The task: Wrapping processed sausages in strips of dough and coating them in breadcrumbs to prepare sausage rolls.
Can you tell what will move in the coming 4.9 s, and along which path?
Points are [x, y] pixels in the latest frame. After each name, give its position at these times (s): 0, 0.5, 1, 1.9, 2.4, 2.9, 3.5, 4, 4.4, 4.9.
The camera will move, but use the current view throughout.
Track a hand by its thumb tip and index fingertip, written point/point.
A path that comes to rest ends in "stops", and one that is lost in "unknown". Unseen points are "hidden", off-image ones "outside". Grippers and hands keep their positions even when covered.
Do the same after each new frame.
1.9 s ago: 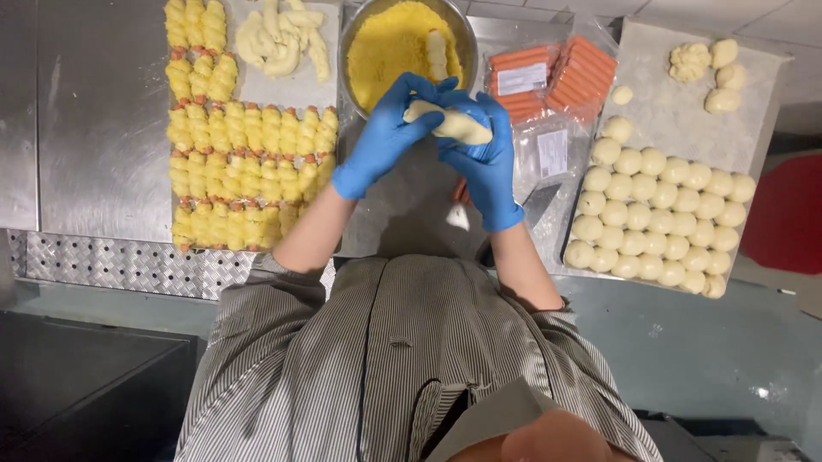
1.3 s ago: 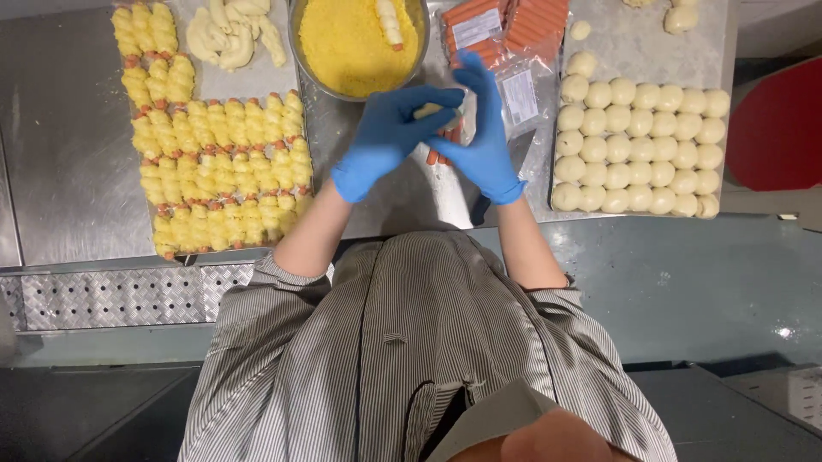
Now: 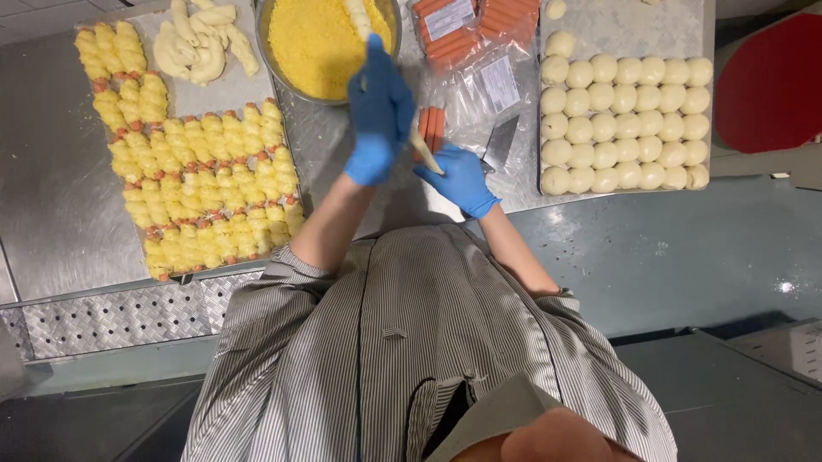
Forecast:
pale dough strip: [421, 146] [497, 125] [488, 127] [478, 118] [484, 135] [446, 137] [430, 130] [451, 205] [408, 111] [425, 138]
orange-red sausage: [423, 123] [423, 136] [424, 114] [468, 120] [467, 140] [413, 98] [417, 116] [447, 205] [396, 97] [422, 136]
left hand: [374, 47]/[389, 88] [425, 103]/[417, 109] [428, 117]/[419, 108] [460, 129]/[468, 96] [473, 152]/[473, 132] [401, 89]/[420, 111] [423, 127]/[435, 119] [432, 196]/[442, 201] [391, 116]/[395, 130] [394, 139]/[394, 162]
right hand: [418, 174]/[423, 164] [502, 133]/[497, 131] [485, 137]/[488, 117] [481, 124]/[486, 132] [491, 134]/[483, 129] [478, 170]/[438, 182] [461, 162]/[450, 170] [452, 183]/[431, 179] [435, 143]/[444, 87] [421, 196]/[408, 195]

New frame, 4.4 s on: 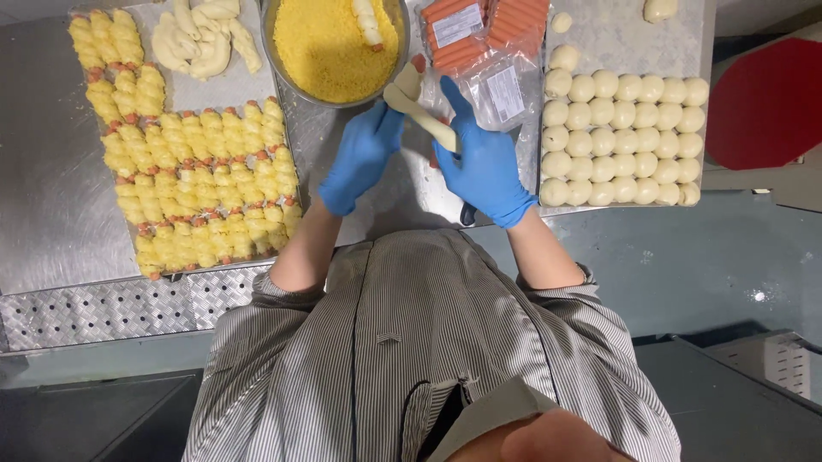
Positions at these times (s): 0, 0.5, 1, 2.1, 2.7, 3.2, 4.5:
pale dough strip: [411, 105] [426, 133] [409, 98] [402, 154] [354, 153] [316, 135] [322, 135]
orange-red sausage: [401, 90] [427, 130] [409, 88] [406, 156] [356, 149] [319, 131] [321, 128]
left hand: [393, 109]/[396, 124] [397, 132]/[394, 156] [401, 115]/[392, 114] [381, 103]/[383, 113] [366, 146]/[390, 138] [358, 137]/[364, 109] [358, 122]/[344, 108]
right hand: [437, 139]/[450, 82] [417, 192]/[404, 190] [424, 144]/[418, 136] [421, 138]/[410, 131] [386, 128]/[381, 114] [357, 140]/[353, 124] [342, 136]/[343, 123]

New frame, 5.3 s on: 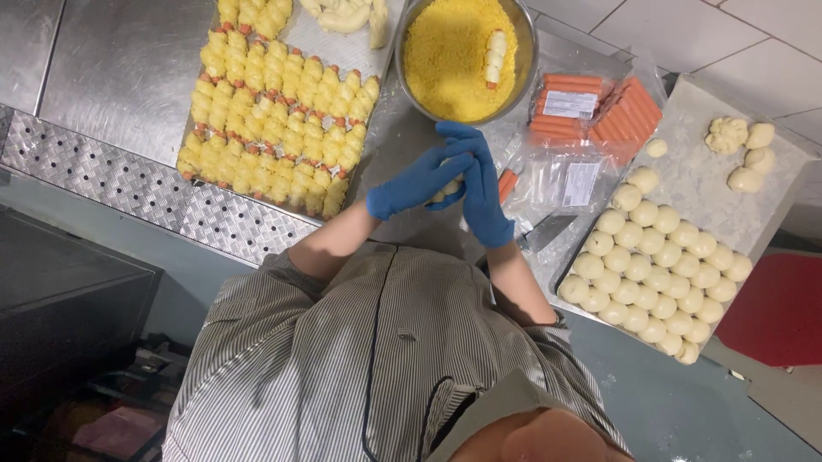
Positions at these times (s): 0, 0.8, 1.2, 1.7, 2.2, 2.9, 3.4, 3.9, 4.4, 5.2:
pale dough strip: [447, 186] outside [506, 42] stops
orange-red sausage: [447, 186] outside [504, 46] stops
pale dough strip: hidden hidden hidden outside outside [434, 184] [424, 206] [431, 206] [479, 227] [645, 296]
orange-red sausage: [502, 184] [502, 184] [502, 184] [502, 184] [502, 184] [502, 184] [502, 184] [502, 184] [502, 184] [537, 204]
left hand: [464, 162]/[473, 171] outside outside outside outside [468, 204]/[471, 175] [370, 126]/[387, 157] [393, 123]/[396, 176] [476, 143]/[458, 186] [542, 198]/[535, 195]
right hand: [465, 157]/[446, 150] [474, 140]/[494, 102] [468, 150]/[467, 121] [475, 146]/[469, 122] [466, 148]/[461, 127] [433, 196]/[427, 185] [426, 213]/[428, 200] [440, 221]/[436, 205] [476, 243]/[490, 242] [643, 294]/[631, 283]

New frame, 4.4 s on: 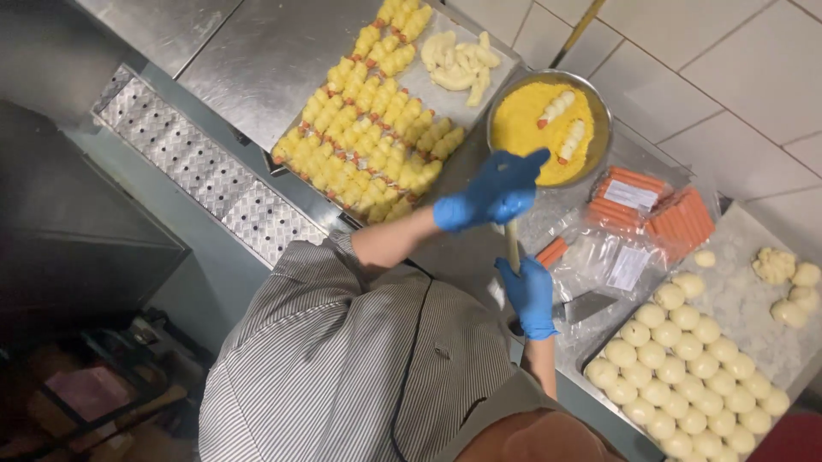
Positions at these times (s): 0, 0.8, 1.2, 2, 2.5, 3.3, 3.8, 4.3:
pale dough strip: [511, 241] [659, 341] [645, 316] [593, 189] [580, 197] [511, 151] [468, 210] [433, 189]
orange-red sausage: [548, 250] [556, 252] [555, 242] [584, 184] [564, 194] [495, 151] [458, 218] [424, 187]
left hand: [532, 152]/[509, 187] [563, 248]/[557, 245] [556, 251]/[551, 243] [574, 200]/[593, 163] [569, 206]/[576, 177] [495, 165]/[500, 159] [453, 222]/[469, 227] [427, 195]/[448, 197]
right hand: [500, 266]/[513, 269] [657, 338]/[646, 327] [634, 314]/[637, 310] [598, 192]/[598, 205] [587, 204]/[607, 171] [529, 154]/[508, 152] [473, 196]/[477, 215] [467, 235]/[454, 225]

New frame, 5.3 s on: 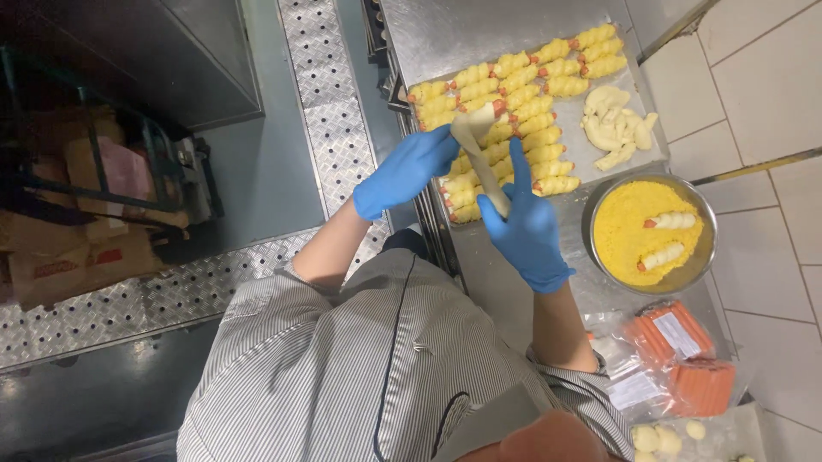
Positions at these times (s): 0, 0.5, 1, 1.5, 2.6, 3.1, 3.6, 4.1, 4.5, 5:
pale dough strip: [473, 141] [474, 239] [498, 143] [510, 232] [495, 162] [516, 154] [587, 169] [613, 213] [638, 223] [608, 227]
orange-red sausage: [467, 128] [472, 238] [501, 141] [511, 232] [498, 160] [519, 153] [587, 169] [612, 213] [633, 222] [606, 229]
left hand: [455, 150]/[453, 149] [442, 237]/[456, 236] [475, 162]/[487, 156] [472, 233]/[488, 229] [477, 164]/[480, 188] [496, 189]/[496, 184] [544, 196]/[572, 149] [555, 229]/[565, 214] [568, 240]/[578, 221] [557, 240]/[557, 223]
right hand: [485, 196]/[522, 146] [454, 218]/[453, 220] [485, 192]/[480, 173] [506, 224]/[496, 228] [505, 167]/[514, 149] [515, 175]/[526, 164] [547, 206]/[558, 191] [555, 240]/[568, 233] [551, 235]/[570, 239] [547, 236]/[559, 243]

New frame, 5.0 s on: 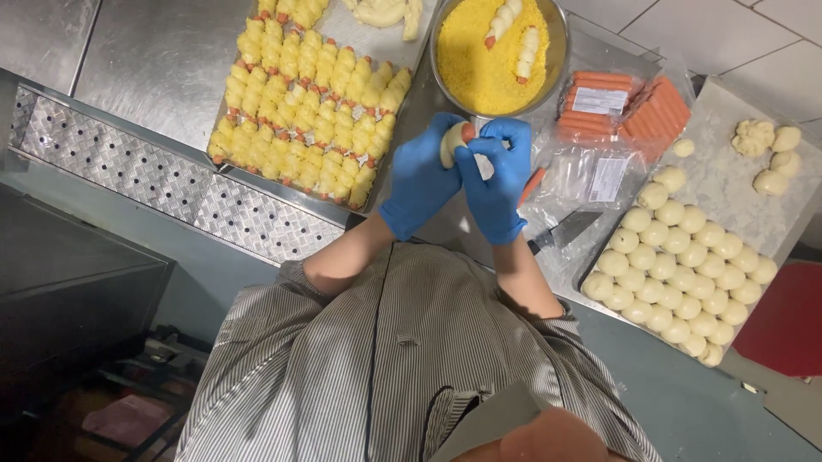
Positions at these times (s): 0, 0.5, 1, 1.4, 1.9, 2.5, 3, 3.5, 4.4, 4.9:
pale dough strip: [453, 142] [474, 48] outside [476, 3] stops
orange-red sausage: [460, 137] [476, 48] outside [474, 7] stops
pale dough strip: hidden hidden hidden hidden outside outside outside outside [523, 139] [542, 156]
left hand: [473, 140]/[459, 128] [488, 159]/[492, 162] [499, 44]/[488, 10] outside outside outside outside unknown
right hand: [459, 149]/[471, 146] [509, 149]/[469, 148] [559, 161]/[575, 133] [515, 185]/[498, 185] [524, 176]/[507, 169] [522, 175]/[506, 167] [521, 177]/[505, 170] [505, 143]/[525, 107] [559, 174]/[561, 163] [565, 193]/[565, 182]

